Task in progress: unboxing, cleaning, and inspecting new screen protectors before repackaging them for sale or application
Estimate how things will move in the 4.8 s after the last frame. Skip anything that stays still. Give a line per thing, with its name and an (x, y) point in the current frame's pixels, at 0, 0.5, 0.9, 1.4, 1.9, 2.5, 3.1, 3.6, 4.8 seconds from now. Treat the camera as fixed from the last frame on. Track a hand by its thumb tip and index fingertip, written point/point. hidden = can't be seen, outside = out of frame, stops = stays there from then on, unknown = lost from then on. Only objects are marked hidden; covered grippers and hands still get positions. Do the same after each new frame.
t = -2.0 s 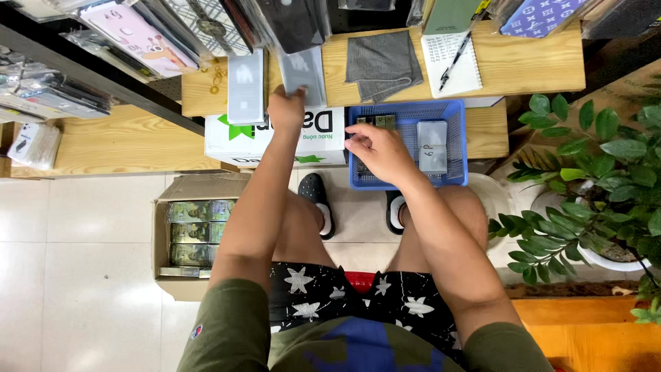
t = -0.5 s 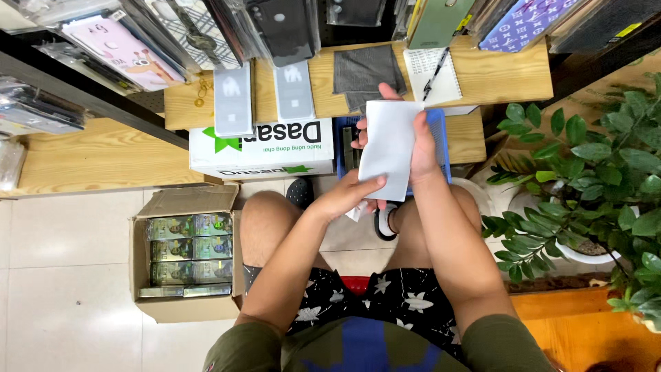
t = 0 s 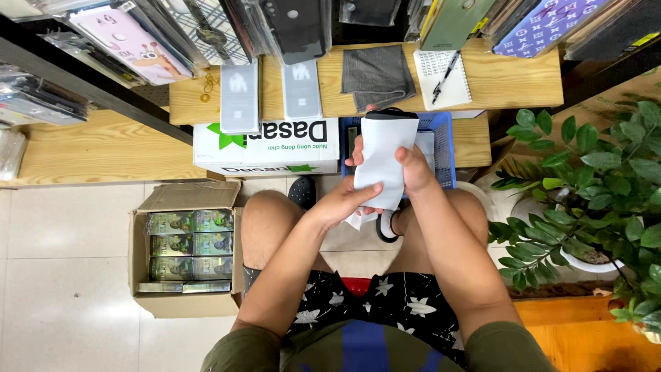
black glass screen protector: (393, 113) (410, 129) (413, 135) (412, 135) (421, 128) (445, 133) (371, 184) (355, 175) (310, 151)
white protective sleeve: (384, 162) (391, 177) (393, 176) (394, 177) (397, 184) (380, 207) (362, 235) (349, 224) (308, 207)
white cleaning wipe: (358, 219) (348, 224) (346, 225) (347, 227) (348, 230) hidden hidden hidden hidden
left hand: (382, 185)/(382, 197) (385, 201)/(385, 216) (382, 203)/(379, 212) (381, 208)/(375, 215) (377, 228)/(380, 224) (368, 186)/(404, 213) (350, 156)/(384, 172) (338, 155)/(374, 164) (277, 142)/(333, 141)
right hand: (401, 154)/(367, 107) (444, 137)/(390, 110) (435, 128)/(393, 122) (424, 122)/(427, 128) (452, 103)/(405, 102) (512, 106)/(475, 89) (408, 124)/(366, 133) (402, 162)/(383, 117) (336, 235)/(314, 203)

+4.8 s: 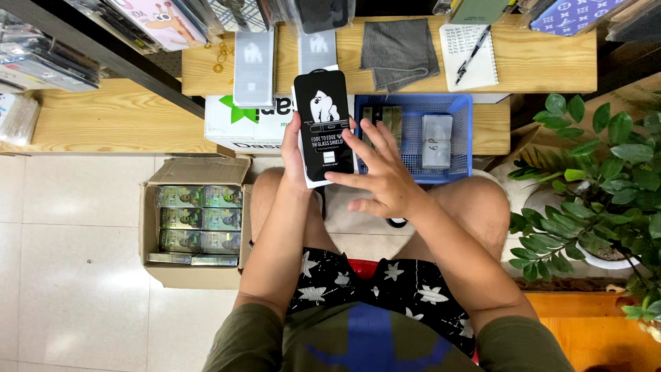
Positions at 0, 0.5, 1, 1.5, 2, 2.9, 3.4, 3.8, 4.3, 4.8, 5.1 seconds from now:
black glass screen protector: (325, 125) (350, 142) (367, 153) (349, 136) (326, 123) (361, 147) (366, 151) (375, 159) (366, 147) (346, 136) (325, 123)
white protective sleeve: (320, 183) (343, 196) (345, 155) (333, 179) (318, 183) (345, 201) (351, 203) (358, 139) (346, 130) (343, 193) (321, 183)
left hand: (291, 113)/(349, 115) (327, 126)/(361, 131) (350, 138)/(378, 139) (325, 119)/(367, 119) (291, 112)/(350, 110) (336, 125)/(381, 136) (348, 129)/(389, 135) (361, 144)/(392, 148) (346, 132)/(380, 135) (320, 120)/(363, 123) (293, 112)/(350, 113)
right hand: (348, 213)/(326, 179) (371, 186)/(349, 148) (385, 151)/(388, 97) (346, 204)/(328, 153) (332, 222)/(314, 183) (360, 187)/(341, 146) (359, 182)/(347, 137) (380, 161)/(383, 101) (381, 159)/(387, 100) (357, 181)/(348, 134) (345, 218)/(324, 179)

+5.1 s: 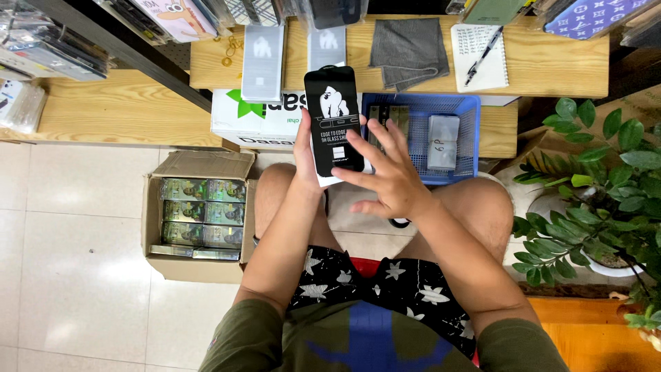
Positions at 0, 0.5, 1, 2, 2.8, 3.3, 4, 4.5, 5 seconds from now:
black glass screen protector: (334, 121) (369, 146) (351, 132) (327, 122) (346, 127) (380, 151) (392, 155) (426, 141) (431, 149)
white protective sleeve: (327, 181) (357, 201) (350, 186) (334, 159) (321, 116) (362, 146) (387, 155) (370, 143) (365, 138)
left hand: (302, 109)/(360, 112) (351, 120)/(390, 134) (328, 108)/(371, 113) (297, 111)/(331, 95) (327, 119)/(342, 108) (363, 130)/(382, 116) (398, 188)/(397, 122) (364, 133)/(369, 120) (355, 129)/(366, 130)
right hand: (352, 216)/(332, 177) (408, 142)/(405, 89) (385, 165)/(371, 119) (370, 195)/(353, 146) (356, 207)/(341, 169) (386, 197)/(358, 155) (390, 146)/(403, 101) (462, 111)/(442, 77) (473, 122)/(440, 87)

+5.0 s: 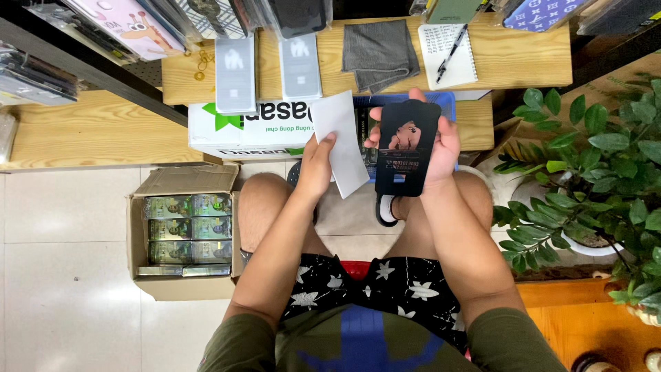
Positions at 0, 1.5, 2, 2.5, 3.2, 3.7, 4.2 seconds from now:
left hand: (330, 134)/(341, 134) (341, 137)/(350, 144) stops

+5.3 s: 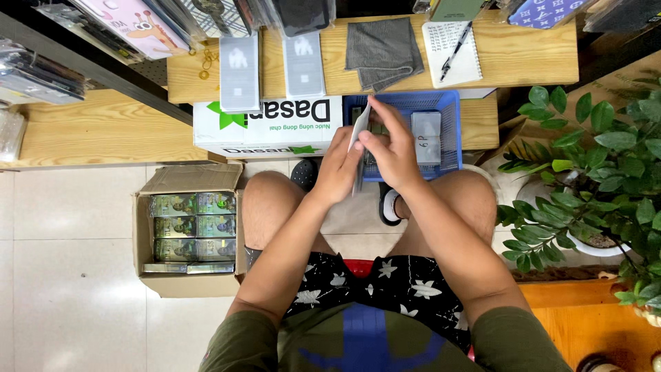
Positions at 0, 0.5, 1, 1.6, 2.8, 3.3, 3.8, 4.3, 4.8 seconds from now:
black glass screen protector: (364, 150) (366, 130) (343, 139) (308, 125) (346, 137) (347, 142) (333, 134) (330, 131) (344, 145)
white protective sleeve: (358, 134) (363, 125) (337, 88) (333, 170) (326, 98) (376, 123) (359, 114) (350, 103) (349, 184)
white cleaning wipe: hidden hidden (349, 192) (352, 150) (388, 132) (395, 133) (371, 135) (381, 119) (341, 137)
left hand: (357, 141)/(370, 131) (375, 154)/(368, 121) (330, 125)/(366, 129) (270, 116)/(328, 109) (325, 124)/(369, 137) (330, 124)/(369, 138) (304, 120)/(357, 128) (300, 121)/(358, 115) (323, 124)/(359, 125)
right hand: (362, 134)/(371, 98) (365, 129)/(388, 91) (385, 119)/(377, 109) (356, 147)/(353, 138) (389, 123)/(392, 96) (397, 122)/(400, 97) (380, 123)/(370, 113) (394, 116)/(394, 116) (352, 153)/(352, 154)

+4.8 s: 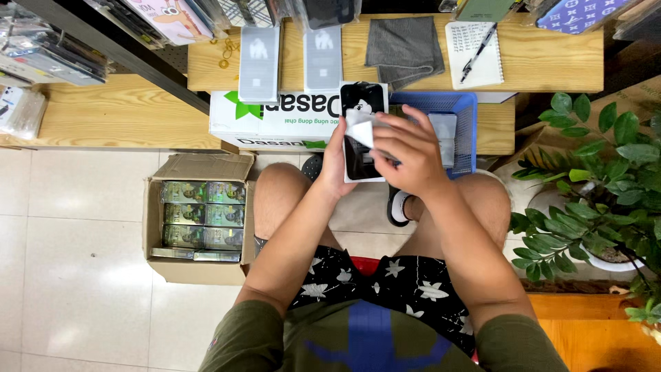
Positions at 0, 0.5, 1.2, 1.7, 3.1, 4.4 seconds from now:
black glass screen protector: (360, 139) (350, 108) (366, 185) (357, 242) (362, 238) (357, 213)
white protective sleeve: (364, 180) (342, 183) (391, 173) (354, 274) (339, 266) (382, 194)
white cleaning wipe: (360, 131) (354, 142) (354, 230) (354, 202) (353, 208) (343, 257)
left hand: (342, 118)/(377, 120) (324, 114)/(375, 110) (336, 201)/(379, 198) (337, 205)/(378, 206) (336, 204)/(380, 207) (327, 208)/(378, 217)
right hand: (370, 148)/(370, 148) (344, 186)/(342, 144) (344, 281)/(335, 233) (335, 267)/(336, 208) (337, 278)/(338, 220) (335, 324)/(325, 265)

